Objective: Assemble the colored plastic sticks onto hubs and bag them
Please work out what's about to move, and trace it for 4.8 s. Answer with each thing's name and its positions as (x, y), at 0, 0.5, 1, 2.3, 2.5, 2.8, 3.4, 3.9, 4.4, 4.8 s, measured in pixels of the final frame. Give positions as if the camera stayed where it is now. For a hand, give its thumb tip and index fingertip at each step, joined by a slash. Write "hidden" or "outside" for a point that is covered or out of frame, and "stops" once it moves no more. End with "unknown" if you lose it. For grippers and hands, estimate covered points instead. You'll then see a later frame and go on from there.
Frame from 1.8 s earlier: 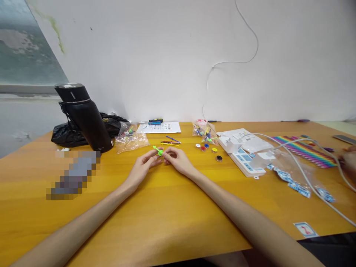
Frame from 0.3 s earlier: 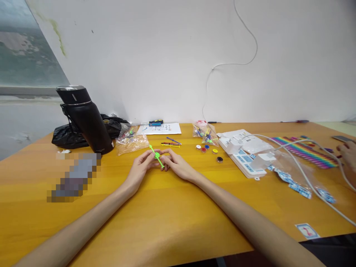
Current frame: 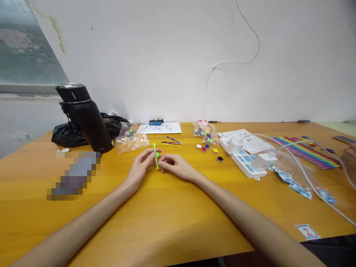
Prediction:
green arrow stick with hub: (157, 155) (170, 143) (142, 161) (125, 166) stops
black round hub: (220, 159) (220, 159) (220, 159) (181, 171) (163, 163) (163, 162) (159, 158) (163, 159) stops
black arrow stick: (170, 142) (170, 142) (170, 142) (170, 142) (170, 142) (170, 142) (172, 149) (165, 156) (162, 163) (168, 156)
left hand: (156, 154)/(160, 151) (162, 160)/(164, 160) (169, 186)/(175, 191) (170, 174)/(172, 168) (167, 166)/(166, 162) (166, 165)/(164, 161) (162, 159)/(163, 157) (166, 163)/(166, 160) stops
right hand: (158, 165)/(160, 169) (167, 150)/(164, 155) (148, 163)/(150, 163) (182, 172)/(181, 166) (166, 166)/(165, 162) (178, 143)/(177, 141) (177, 150)/(175, 150) (169, 163)/(170, 163) (168, 165)/(169, 170) (171, 160)/(171, 164)

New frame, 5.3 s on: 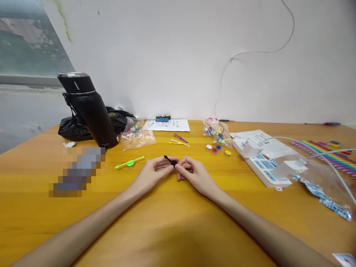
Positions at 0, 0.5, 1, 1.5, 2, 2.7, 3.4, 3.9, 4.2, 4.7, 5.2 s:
black round hub: (174, 163) (174, 163) (176, 148) (173, 150) (143, 150) (140, 151) stops
black arrow stick: (174, 162) (173, 163) (177, 148) (174, 150) (142, 150) stops
white round hub: (209, 146) (209, 146) (209, 146) (209, 146) (209, 146) (209, 146) (197, 152) (175, 166) (168, 161) (171, 162) (171, 162)
white arrow stick: (180, 142) (180, 142) (180, 142) (180, 142) (180, 142) (180, 142) (180, 142) (180, 142) (180, 142) (185, 147) (192, 152)
left hand: (176, 167)/(178, 160) (176, 166)/(178, 162) (173, 161)/(173, 152) (178, 179)/(185, 182) (178, 180)/(185, 183) (177, 181)/(184, 184) (177, 173)/(182, 169) (176, 164)/(176, 165) (170, 159)/(171, 159) (172, 161)/(173, 159) (174, 162)/(175, 160)
right hand: (175, 165)/(180, 169) (176, 166)/(179, 168) (185, 154)/(182, 161) (178, 159)/(178, 164) (154, 147)/(153, 150) (186, 157)/(181, 157) (198, 154)/(196, 151) (189, 158)/(186, 155) (191, 158)/(186, 151) (195, 155)/(192, 152) (196, 154)/(196, 155)

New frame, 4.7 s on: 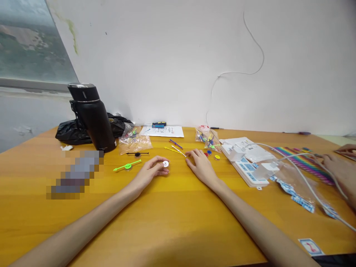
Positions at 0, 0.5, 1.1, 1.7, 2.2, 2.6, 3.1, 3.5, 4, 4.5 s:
white round hub: (166, 164) (167, 164) (169, 166) (170, 165) (170, 167) (169, 169) (129, 142) (123, 156) (125, 158) (127, 159)
white arrow stick: (179, 151) (184, 156) (167, 164) (168, 166) (168, 167) (167, 168) (128, 141) (120, 158) (127, 158) (127, 158)
red round hub: (206, 155) (206, 155) (206, 155) (206, 155) (206, 155) (206, 155) (206, 155) (206, 155) (206, 155) (196, 159)
left hand: (167, 163)/(168, 162) (169, 164)/(170, 163) (171, 166)/(170, 161) (171, 165)/(171, 163) (172, 169)/(172, 165) (172, 170)/(171, 167) (132, 138)/(136, 142) (131, 157)/(129, 158) (134, 159)/(129, 161) (133, 152)/(130, 153)
right hand: (187, 159)/(185, 156) (189, 158)/(189, 159) (174, 166)/(172, 166) (173, 168)/(172, 170) (172, 169)/(172, 171) (171, 171)/(172, 175) (176, 166)/(173, 174) (175, 167)/(172, 175) (174, 168)/(172, 175) (193, 155)/(191, 156)

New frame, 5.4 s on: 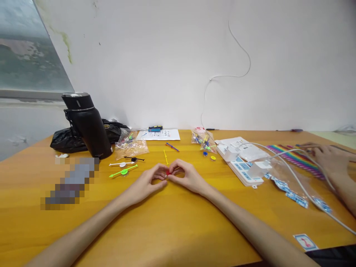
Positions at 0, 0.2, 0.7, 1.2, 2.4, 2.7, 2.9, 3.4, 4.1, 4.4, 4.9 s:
red round hub: (167, 173) (167, 178) (162, 169) (159, 166) (162, 170) (162, 170) (163, 172) (163, 175) (160, 166) (162, 165) (173, 152)
red arrow stick: (172, 148) (172, 148) (174, 149) (168, 165) (164, 168) (162, 168) (163, 171) (162, 174) (160, 165) (162, 164) (174, 151)
left hand: (168, 181)/(170, 174) (168, 181)/(169, 178) (164, 171)/(165, 169) (161, 168)/(162, 165) (165, 173)/(165, 171) (164, 172)/(162, 171) (163, 173)/(159, 168) (163, 176)/(157, 169) (163, 170)/(159, 167) (162, 168)/(161, 165) (163, 171)/(161, 169)
right hand: (170, 176)/(170, 173) (175, 165)/(174, 166) (180, 151)/(180, 152) (175, 164)/(179, 168) (171, 174)/(165, 170) (169, 175)/(163, 170) (168, 177)/(164, 174) (169, 180)/(163, 179) (168, 172)/(168, 179) (172, 166)/(170, 174) (182, 156)/(178, 162)

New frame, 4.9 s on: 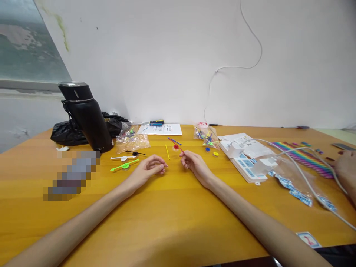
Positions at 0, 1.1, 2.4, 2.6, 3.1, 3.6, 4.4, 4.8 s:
red round hub: (176, 147) (121, 176) stops
red arrow stick: (176, 145) (120, 176) stops
yellow round hub: (216, 154) (216, 154) (182, 156) (165, 171) (162, 162) (162, 164) stops
yellow arrow stick: (167, 152) (167, 152) (167, 152) (167, 152) (167, 152) (172, 159) (169, 158) (167, 161)
left hand: (165, 165)/(163, 164) (166, 198)/(173, 201) (167, 172)/(169, 170) (166, 167)/(168, 166) (163, 162)/(162, 160) (165, 163)/(163, 162) (166, 165)/(168, 162) (167, 167)/(168, 163)
right hand: (185, 151)/(180, 157) (132, 167)/(136, 176) (183, 158)/(184, 155) (167, 172)/(168, 168) (171, 167)/(166, 154) (175, 162)/(177, 165) (172, 161)/(171, 161) (170, 163)/(168, 163)

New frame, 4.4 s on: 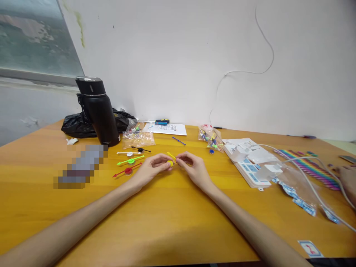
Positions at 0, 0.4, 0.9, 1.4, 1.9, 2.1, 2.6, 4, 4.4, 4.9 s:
yellow round hub: (170, 163) (171, 164) (170, 165) (169, 165) (169, 165) (170, 165) (172, 165) (188, 142) (179, 144) (152, 169)
yellow arrow stick: (175, 158) (172, 160) (170, 163) (169, 164) (169, 164) (170, 164) (171, 165) (189, 143) (180, 143) (152, 168)
left hand: (172, 164)/(173, 162) (173, 166)/(173, 162) (172, 166)/(174, 161) (173, 167)/(174, 163) (172, 167)/(173, 162) (173, 167)/(174, 162) (173, 166)/(175, 163) (172, 167)/(174, 167) (174, 176)/(178, 178) (174, 191)/(182, 193)
right hand: (177, 161)/(176, 160) (175, 163)/(174, 162) (173, 165)/(172, 165) (172, 166)/(172, 166) (173, 166)/(172, 166) (173, 166)/(174, 165) (171, 168)/(171, 168) (195, 147)/(192, 151) (188, 150)/(186, 156) (167, 168)/(167, 174)

